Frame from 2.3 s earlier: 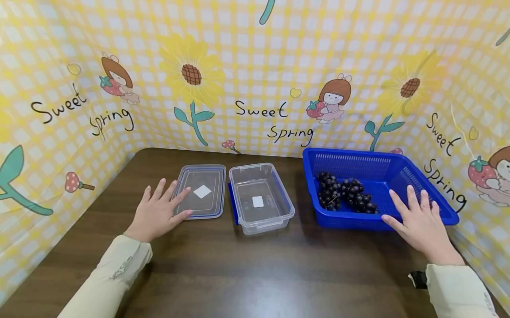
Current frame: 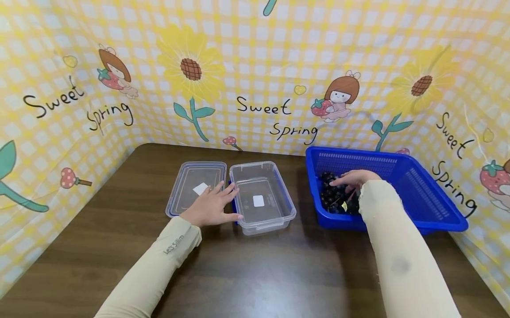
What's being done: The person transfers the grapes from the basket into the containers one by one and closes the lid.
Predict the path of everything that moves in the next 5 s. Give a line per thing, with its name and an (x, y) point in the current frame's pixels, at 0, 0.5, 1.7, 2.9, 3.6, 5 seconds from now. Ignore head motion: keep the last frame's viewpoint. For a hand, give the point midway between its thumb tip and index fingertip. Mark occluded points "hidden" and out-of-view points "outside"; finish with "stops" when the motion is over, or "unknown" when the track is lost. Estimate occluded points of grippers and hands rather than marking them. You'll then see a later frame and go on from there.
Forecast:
bunch of dark grapes: (330, 192) (330, 192) (328, 192) (347, 149) (289, 160) (251, 194)
right hand: (326, 180) (317, 185) (319, 187) (338, 143) (281, 154) (241, 187)

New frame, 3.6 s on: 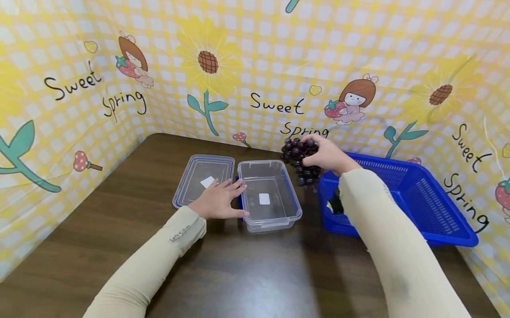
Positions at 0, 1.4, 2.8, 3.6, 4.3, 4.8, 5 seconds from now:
bunch of dark grapes: (301, 159) (260, 190) (258, 198) stops
right hand: (293, 152) (251, 184) (254, 179) (330, 169) (371, 171) (359, 182) (355, 187)

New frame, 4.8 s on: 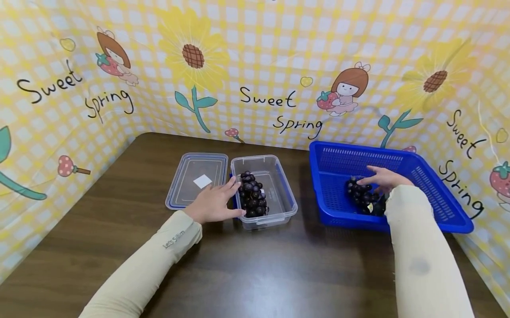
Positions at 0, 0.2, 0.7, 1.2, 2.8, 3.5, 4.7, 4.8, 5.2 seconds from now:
bunch of dark grapes: (363, 195) (363, 195) (359, 195) (357, 195) (362, 173) (337, 166) (278, 174) (277, 178) (274, 190)
right hand: (353, 174) (349, 179) (344, 189) (344, 191) (348, 158) (324, 151) (269, 161) (268, 166) (265, 179)

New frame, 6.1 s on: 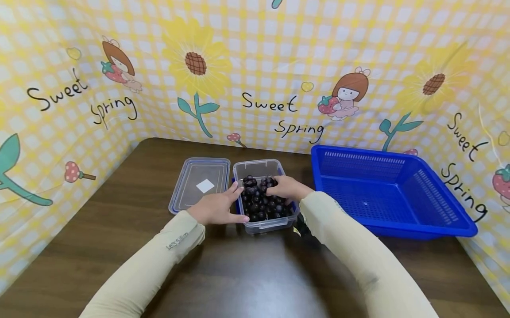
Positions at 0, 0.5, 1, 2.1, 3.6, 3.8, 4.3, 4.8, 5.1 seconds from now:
bunch of dark grapes: (274, 198) (273, 201) (283, 203) stops
clear lid with blue trim: (203, 185) (203, 185) (203, 185) (203, 185) (199, 189) (195, 182) (206, 173) (241, 167) (248, 170)
left hand: (239, 203) (237, 201) (193, 193) (158, 192) unknown
right hand: (261, 185) (262, 182) (243, 179) (208, 205) (213, 203) (209, 199) (226, 184) (260, 178) (272, 177)

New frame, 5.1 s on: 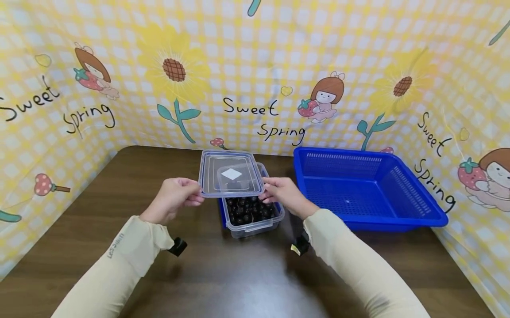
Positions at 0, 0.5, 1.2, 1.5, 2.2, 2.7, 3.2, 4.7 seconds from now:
clear lid with blue trim: (231, 174) (238, 175) (243, 157) (242, 154) (247, 166) (248, 172) (250, 180) (250, 187)
left hand: (195, 188) (190, 183) (203, 159) (204, 162) (213, 164) (215, 179) (219, 190) (220, 195)
right hand: (255, 180) (254, 172) (257, 169) (257, 162) (259, 164) (260, 173) (265, 184) (265, 189)

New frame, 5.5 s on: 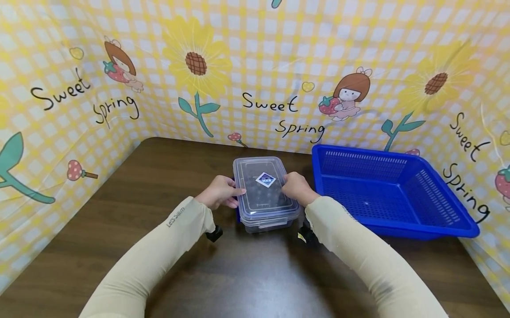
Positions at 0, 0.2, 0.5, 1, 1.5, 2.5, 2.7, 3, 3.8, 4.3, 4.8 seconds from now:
clear lid with blue trim: (266, 184) (266, 184) (266, 184) (266, 185) (266, 186) (262, 187) (256, 186) stops
clear container with blue latches: (267, 197) (267, 197) (267, 197) (267, 197) (267, 197) (262, 197) (254, 196) stops
left hand: (235, 190) (235, 191) (235, 191) (236, 192) (235, 193) (231, 193) (224, 189) stops
right hand: (279, 188) (279, 188) (277, 187) (276, 185) (278, 185) (274, 191) (268, 189) (266, 189) (273, 194) (272, 191) (270, 190)

